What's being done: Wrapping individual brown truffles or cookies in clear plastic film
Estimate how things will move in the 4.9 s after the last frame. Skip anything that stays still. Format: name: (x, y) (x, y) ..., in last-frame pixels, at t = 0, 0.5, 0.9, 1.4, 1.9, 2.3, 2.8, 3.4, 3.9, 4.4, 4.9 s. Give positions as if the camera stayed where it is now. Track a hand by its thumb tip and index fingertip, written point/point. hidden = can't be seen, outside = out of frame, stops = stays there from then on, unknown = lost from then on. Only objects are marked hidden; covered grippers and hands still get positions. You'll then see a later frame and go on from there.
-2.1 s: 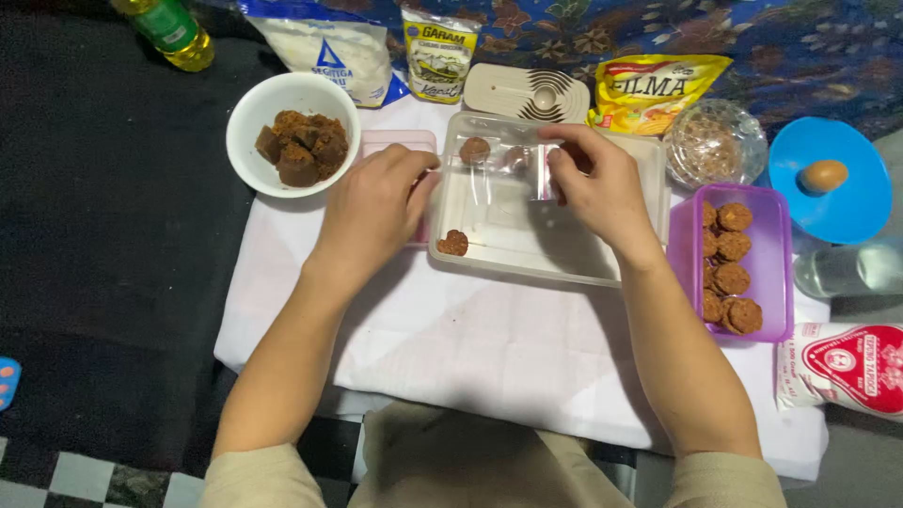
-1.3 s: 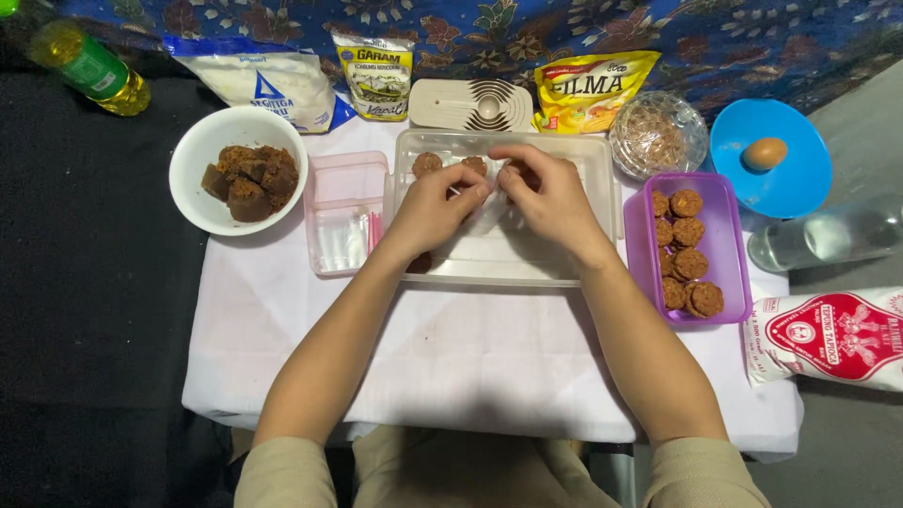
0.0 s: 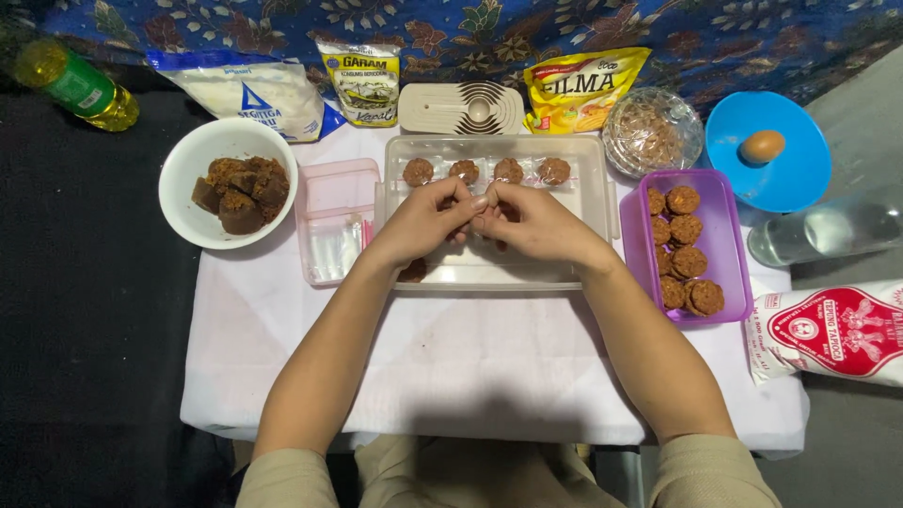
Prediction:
left hand: (481, 200)/(475, 213) (478, 217)/(476, 214) (480, 219)/(477, 218) (477, 206)/(476, 210) (480, 224)/(461, 225) (476, 228)/(458, 227) (475, 207)/(463, 203) (477, 189)/(487, 158) (482, 207)/(481, 188) (484, 214)/(476, 206) (492, 220)/(489, 214)
right hand: (477, 223)/(486, 220) (484, 195)/(490, 222) (488, 204)/(495, 220) (478, 216)/(484, 231) (478, 223)/(495, 228) (482, 222)/(494, 230) (486, 204)/(492, 191) (502, 188)/(490, 188) (489, 197)/(490, 189) (501, 206)/(502, 195) (510, 203)/(510, 198)

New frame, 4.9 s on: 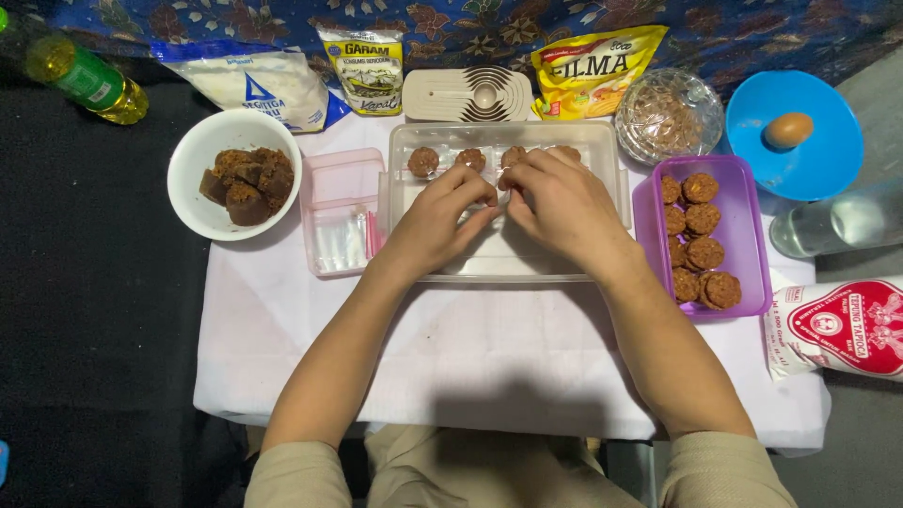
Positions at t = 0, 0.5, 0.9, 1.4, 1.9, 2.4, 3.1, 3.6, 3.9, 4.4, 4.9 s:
small clear zip bag with pink seal: (497, 206) (495, 202) (492, 202) (491, 202) (488, 194) (489, 178) (489, 166) stops
left hand: (495, 209)/(492, 204) (486, 203)/(487, 195) (467, 198)/(481, 191) (465, 197)/(479, 195) (488, 188)/(487, 177) (490, 194)/(486, 175) (470, 174)/(467, 166) (471, 175)/(468, 169) (463, 165)/(467, 177) (474, 179)/(468, 168) (471, 177)/(465, 167)
right hand: (515, 193)/(514, 188) (520, 201)/(512, 191) (521, 205)/(511, 193) (514, 199)/(512, 188) (500, 197)/(499, 177) (502, 178)/(505, 168) (513, 160)/(517, 157) stops

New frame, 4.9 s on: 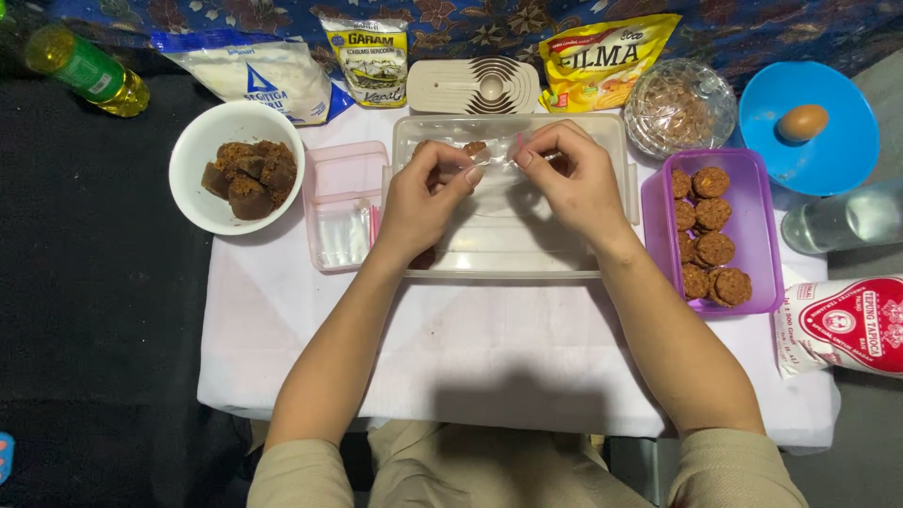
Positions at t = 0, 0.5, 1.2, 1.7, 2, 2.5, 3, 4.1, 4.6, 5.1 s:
left hand: (476, 171)/(470, 160) (480, 175)/(473, 162) (481, 172)/(476, 170) (479, 175)/(474, 163) (478, 171)/(475, 159) (476, 171)/(468, 168) (481, 174)/(474, 160) (474, 173)/(467, 146) (469, 162)/(458, 142) (472, 167)/(464, 150)
right hand: (519, 153)/(522, 153) (520, 151)/(524, 153) (522, 149)/(524, 152) (520, 151)/(524, 154) (518, 152)/(523, 156) (528, 141)/(528, 145) (529, 141)/(532, 145) (541, 136)/(541, 141) stops

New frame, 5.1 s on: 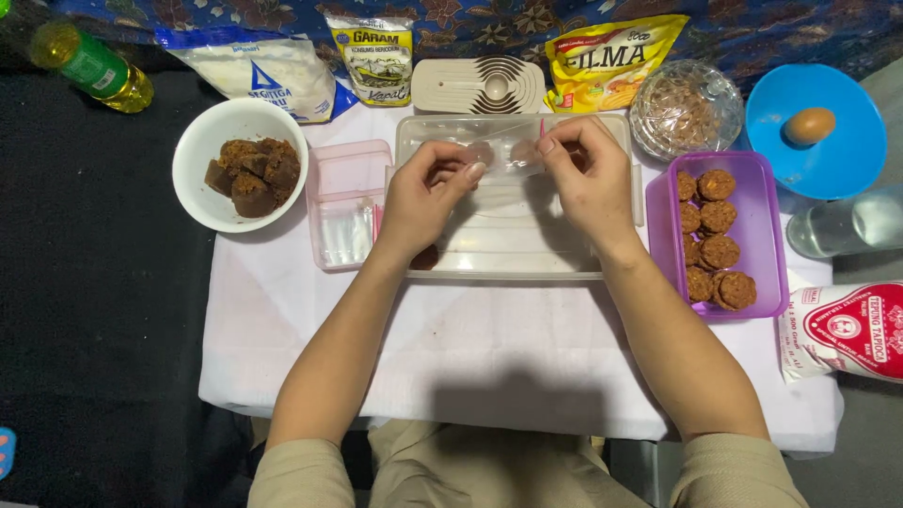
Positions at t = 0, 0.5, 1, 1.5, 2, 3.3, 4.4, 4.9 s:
small clear zip bag with pink seal: (502, 150) (502, 148) (497, 147) (498, 150) (497, 150) (500, 149) (496, 189) (500, 196)
left hand: (477, 166)/(468, 149) (464, 159)/(460, 153) (450, 148)/(454, 154) (460, 151)/(461, 141) (459, 154)/(462, 154) (458, 156)/(459, 140) (493, 191)/(491, 172) (491, 197)/(488, 190)
right hand: (546, 138)/(547, 141) (545, 135)/(545, 141) (548, 134)/(546, 140) (543, 139)/(543, 145) (541, 141)/(541, 146) (546, 139)/(545, 142) (509, 187)/(506, 176) (527, 178)/(518, 174)

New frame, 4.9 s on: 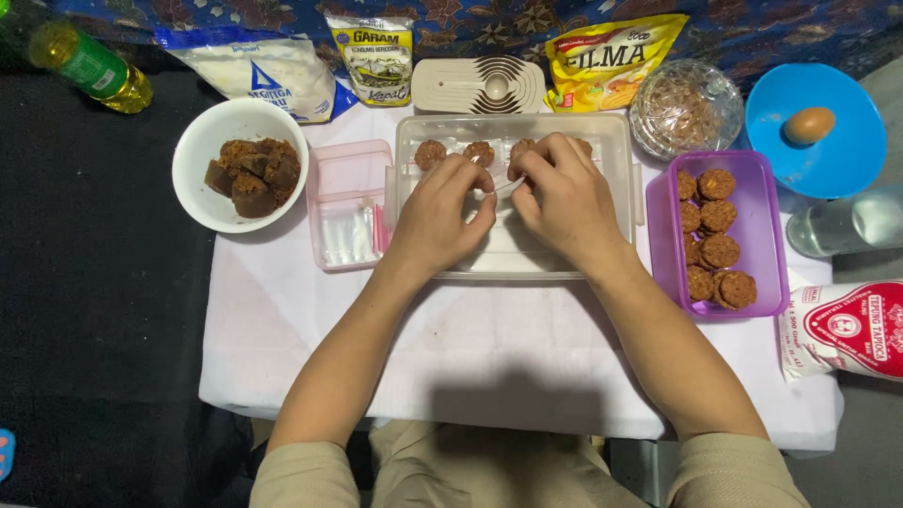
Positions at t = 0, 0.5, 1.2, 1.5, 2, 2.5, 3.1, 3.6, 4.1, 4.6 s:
small clear zip bag with pink seal: (501, 196) (506, 200) (505, 194) (502, 198) (458, 199) (418, 200) (428, 194) (474, 196) (505, 202) (512, 208)
round brown cookie: (736, 289) (736, 289) (736, 289) (736, 289) (736, 289) (736, 289) (675, 218) (617, 216) (607, 219) (599, 211)
left hand: (492, 197)/(489, 190) (500, 199)/(500, 184) (510, 203)/(502, 185) (505, 200)/(506, 177) (451, 191)/(449, 192) (409, 196)/(410, 197) (417, 193)/(417, 189) (462, 192)/(466, 187) (501, 195)/(500, 187) (506, 199)/(503, 191)
right hand: (528, 178)/(518, 174) (522, 202)/(512, 191) (536, 185)/(527, 182) (529, 194)/(518, 188) (631, 138)/(610, 118) (662, 202)/(632, 196) (678, 216)/(661, 211) (631, 228)/(621, 219) (610, 221)/(631, 191) (604, 208)/(609, 203)

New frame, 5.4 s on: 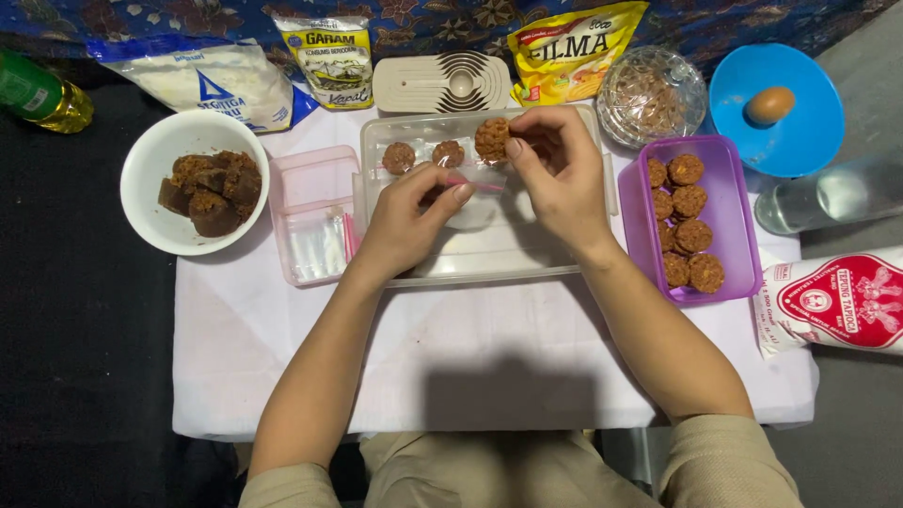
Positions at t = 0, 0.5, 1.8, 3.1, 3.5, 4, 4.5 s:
small clear zip bag with pink seal: (476, 203) (472, 198) (469, 187) (462, 183) (460, 173) (466, 171) (468, 171)
round brown cookie: (494, 140) (477, 144) (452, 165) (444, 189) stops
left hand: (469, 188)/(466, 189) (471, 194)/(466, 188) (466, 186)/(466, 170) (442, 165)/(449, 153) (445, 170)/(434, 146) (458, 182)/(446, 145) (460, 182)/(454, 175)
right hand: (515, 140)/(520, 121) (508, 145)/(507, 126) (489, 169)/(482, 145) (483, 180)/(484, 169) (479, 175)/(474, 160) (470, 188)/(468, 171) (469, 185)/(471, 167)

